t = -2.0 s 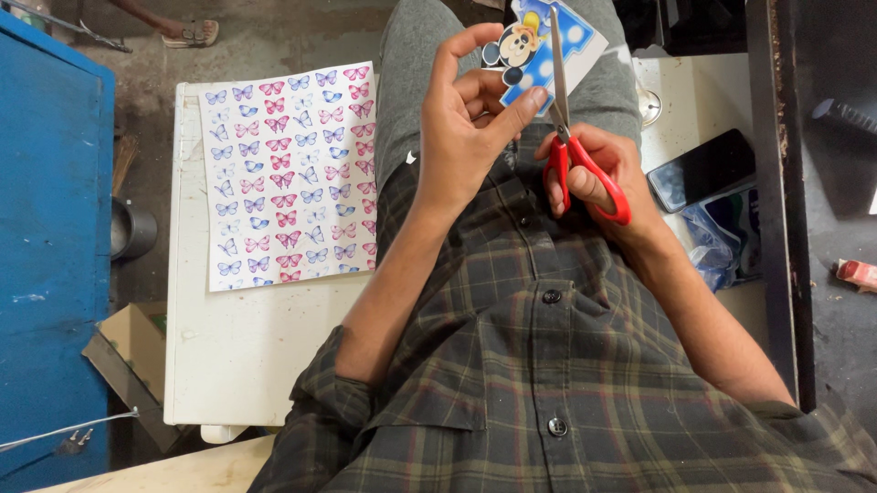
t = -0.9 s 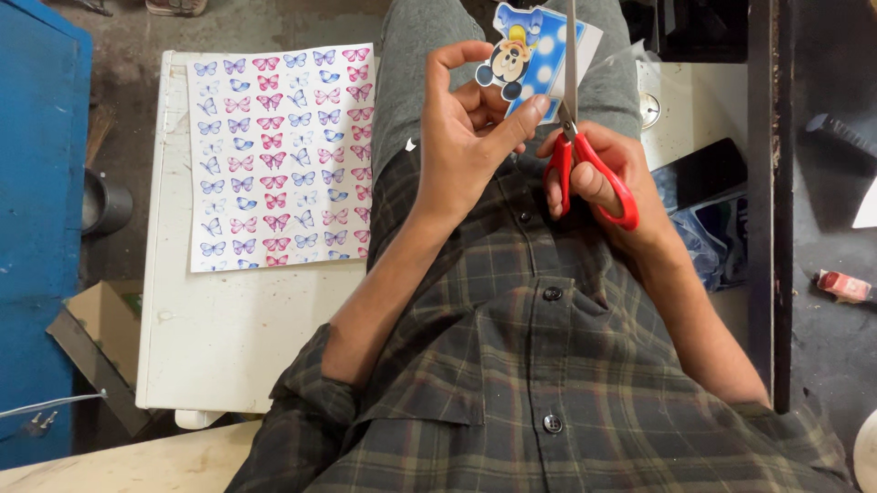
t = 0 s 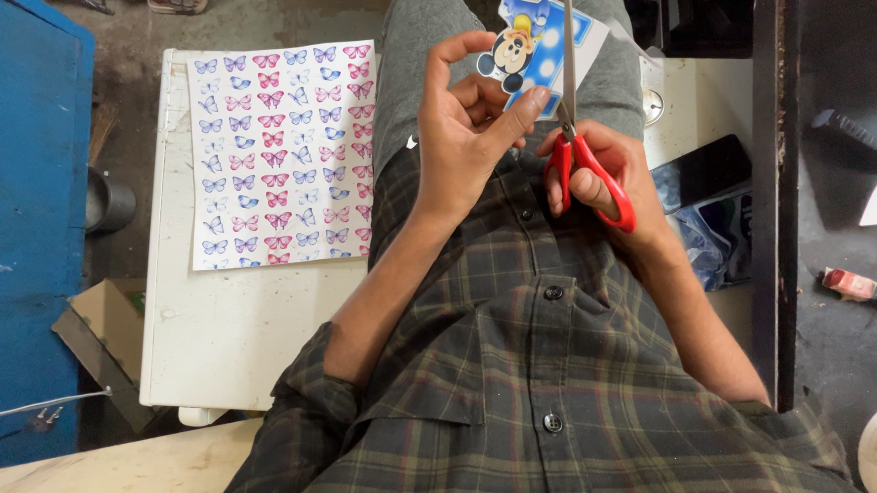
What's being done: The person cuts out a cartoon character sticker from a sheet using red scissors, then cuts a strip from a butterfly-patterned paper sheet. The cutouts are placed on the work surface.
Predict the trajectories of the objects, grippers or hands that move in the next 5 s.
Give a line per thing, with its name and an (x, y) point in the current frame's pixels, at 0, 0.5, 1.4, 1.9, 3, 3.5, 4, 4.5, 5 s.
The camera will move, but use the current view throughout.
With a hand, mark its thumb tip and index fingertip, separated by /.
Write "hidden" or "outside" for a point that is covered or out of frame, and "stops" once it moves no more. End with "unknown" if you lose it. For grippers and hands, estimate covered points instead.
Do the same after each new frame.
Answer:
red-handled scissors: (570, 137) (568, 134) (559, 139) (560, 139) (557, 142) (574, 142) (572, 147) (570, 153) (568, 157)
Mickey Mouse number 1 cutout: (536, 49) (534, 45) (554, 39) (575, 42) (576, 48) (564, 51) (533, 79) (521, 95) (517, 107)
left hand: (540, 100)/(494, 41) (537, 95)/(491, 39) (524, 83)/(487, 9) (527, 77)/(496, 25) (527, 72)/(522, 42) (539, 103)/(521, 59) (546, 120)/(534, 72) (543, 126)/(535, 115) (550, 132)/(548, 142)
right hand: (579, 176)/(545, 154) (571, 176)/(547, 151) (561, 190)/(539, 159) (563, 189)/(540, 161) (556, 194)/(540, 164) (594, 187)/(549, 162) (590, 193)/(549, 171) (589, 197)/(550, 172) (589, 207)/(549, 178)

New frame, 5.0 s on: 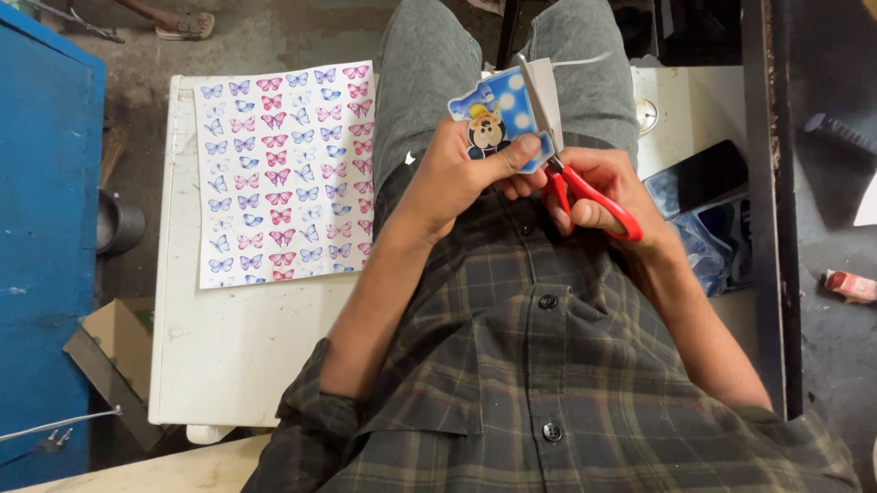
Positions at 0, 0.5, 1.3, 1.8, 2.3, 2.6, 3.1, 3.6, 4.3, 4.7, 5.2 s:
red-handled scissors: (555, 164) (557, 158) (555, 156) (551, 157) (550, 157) (551, 159) (542, 168) (576, 181) (581, 186) (581, 190) (565, 181)
Mickey Mouse number 1 cutout: (502, 119) (505, 112) (501, 112) (496, 113) (495, 113) (496, 114) (501, 131) (538, 151) (539, 162) (544, 163) (545, 157)
left hand: (534, 142)/(534, 151) (535, 134)/(539, 145) (533, 132)/(535, 141) (529, 132)/(531, 142) (528, 131)/(531, 141) (528, 132)/(530, 142) (475, 96)/(466, 78) (522, 119)/(514, 107) (522, 131)/(507, 126) stops
right hand: (577, 213)/(539, 185) (578, 205)/(540, 178) (564, 204)/(539, 178) (560, 203)/(538, 174) (557, 206)/(535, 174) (556, 207)/(534, 174) (549, 216)/(531, 187) (602, 214)/(542, 155) (593, 216)/(548, 136) (592, 217)/(542, 137) (583, 206)/(541, 137)

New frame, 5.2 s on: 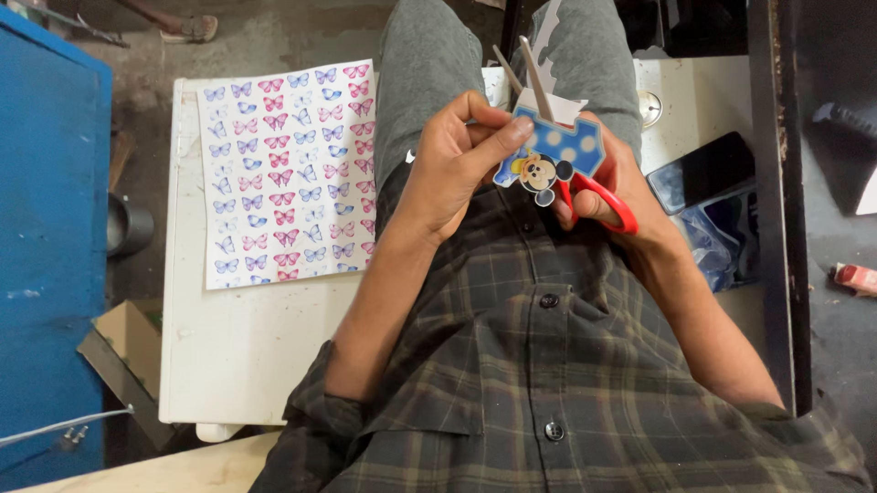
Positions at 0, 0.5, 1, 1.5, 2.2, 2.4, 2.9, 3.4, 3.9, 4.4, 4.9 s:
Mickey Mouse number 1 cutout: (548, 155) (533, 157) (558, 144) (561, 129) (537, 141) (538, 139) (554, 144) (538, 147) (524, 142) (530, 147) (522, 150)
left hand: (520, 129)/(508, 125) (515, 125)/(501, 118) (524, 124)/(512, 129) (528, 125)/(515, 132) (510, 113)/(511, 92) (512, 112)/(514, 91) (520, 119)/(521, 101) (515, 116)/(519, 97) (511, 106)/(512, 89) (519, 111)/(519, 97) (516, 110)/(519, 95)
right hand: (588, 205)/(545, 134) (577, 207)/(530, 128) (574, 199)/(548, 132) (577, 193)/(551, 162) (571, 198)/(549, 168) (572, 194)/(547, 166) (586, 194)/(549, 161) (575, 198)/(549, 168) (574, 202)/(542, 158) (574, 200)/(547, 155) (573, 207)/(544, 160)

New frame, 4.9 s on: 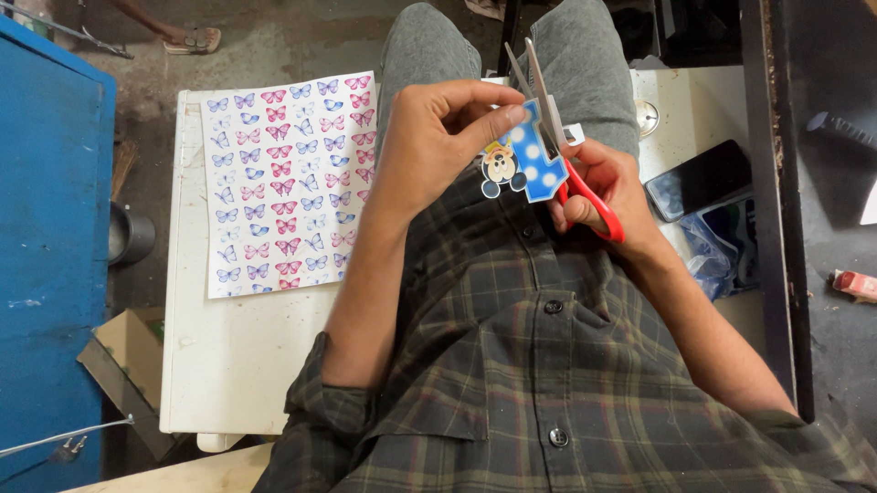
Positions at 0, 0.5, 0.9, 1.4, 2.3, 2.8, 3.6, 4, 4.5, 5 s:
red-handled scissors: (569, 170) (569, 169) (568, 170) (556, 166) (575, 142) (577, 138) (566, 139) (601, 120) (614, 120) (615, 117)
Mickey Mouse number 1 cutout: (522, 155) (524, 155) (524, 155) (510, 158) (494, 149) (480, 137) (499, 141) (531, 142) (543, 151) (537, 154)
left hand: (517, 115)/(519, 100) (520, 114)/(522, 100) (518, 115)/(521, 101) (513, 115)/(513, 102) (479, 125)/(482, 91) (465, 124)/(448, 98) (479, 124)/(462, 101) (507, 130)/(490, 112) (512, 143)/(502, 132) (515, 150)/(498, 140)
right hand: (573, 212)/(544, 165) (572, 209)/(545, 167) (565, 206)/(545, 166) (562, 210)/(543, 173) (564, 175)/(558, 158) (561, 171)/(559, 156) (549, 176)/(548, 152) (560, 166)/(570, 129) (575, 169)/(577, 133) (567, 163)/(578, 126)

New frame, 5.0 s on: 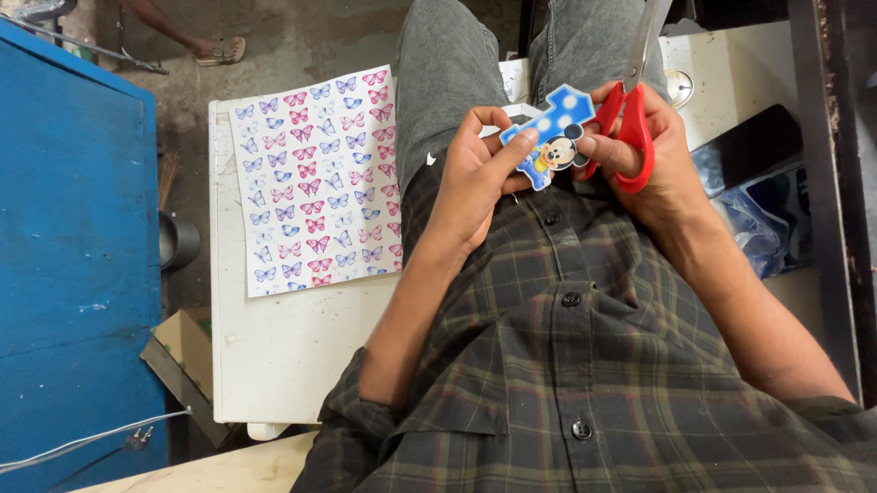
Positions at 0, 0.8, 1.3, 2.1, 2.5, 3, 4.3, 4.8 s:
red-handled scissors: (630, 90) (595, 116) (645, 87) (634, 86) (637, 79) (622, 76) (612, 74) (616, 69)
Mickey Mouse number 1 cutout: (551, 136) (503, 108) (553, 128) (551, 153) (537, 147) (521, 150) (516, 153) (531, 158)
left hand: (528, 133)/(510, 125) (479, 108)/(460, 95) (529, 130)/(506, 120) (553, 165)/(547, 97) (535, 154)/(517, 100) (515, 135)/(518, 102) (507, 135)/(512, 107) (515, 139)/(510, 119)
right hand: (582, 142)/(592, 103) (589, 153)/(570, 130) (595, 138)/(608, 94) (586, 133)/(603, 94) (599, 119)/(607, 86) (589, 114)/(592, 84) (582, 112)/(584, 84) (588, 106)/(585, 80)

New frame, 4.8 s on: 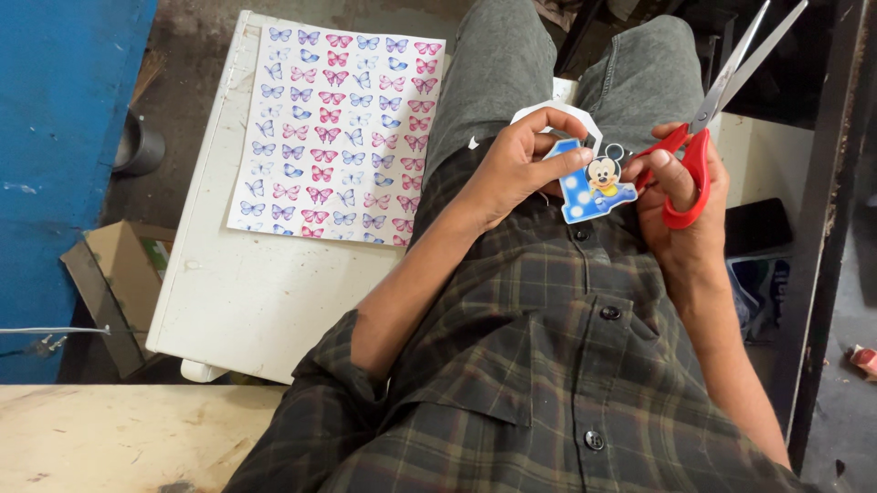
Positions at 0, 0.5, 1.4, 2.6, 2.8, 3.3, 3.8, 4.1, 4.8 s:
red-handled scissors: (697, 127) (684, 138) (686, 137) (698, 133) (695, 132) (696, 135) (701, 140) (719, 140) outside
Mickey Mouse number 1 cutout: (591, 181) (600, 176) (605, 170) (621, 166) (617, 166) (619, 166) (661, 157) (690, 153) outside
left hand: (585, 157)/(583, 138) (588, 152)/(578, 141) (574, 135)/(592, 124) (577, 136)/(597, 132) (575, 135)/(595, 131) (574, 135)/(597, 131) (579, 132)/(600, 131) (580, 132)/(598, 131) (515, 131)/(528, 124)
right hand: (660, 152)/(662, 128) (629, 174)/(653, 138) (631, 174)/(653, 138) (639, 169)/(664, 133) (639, 169)/(662, 134) (639, 170)/(663, 137) (644, 172)/(668, 137) (661, 168)/(685, 134) outside

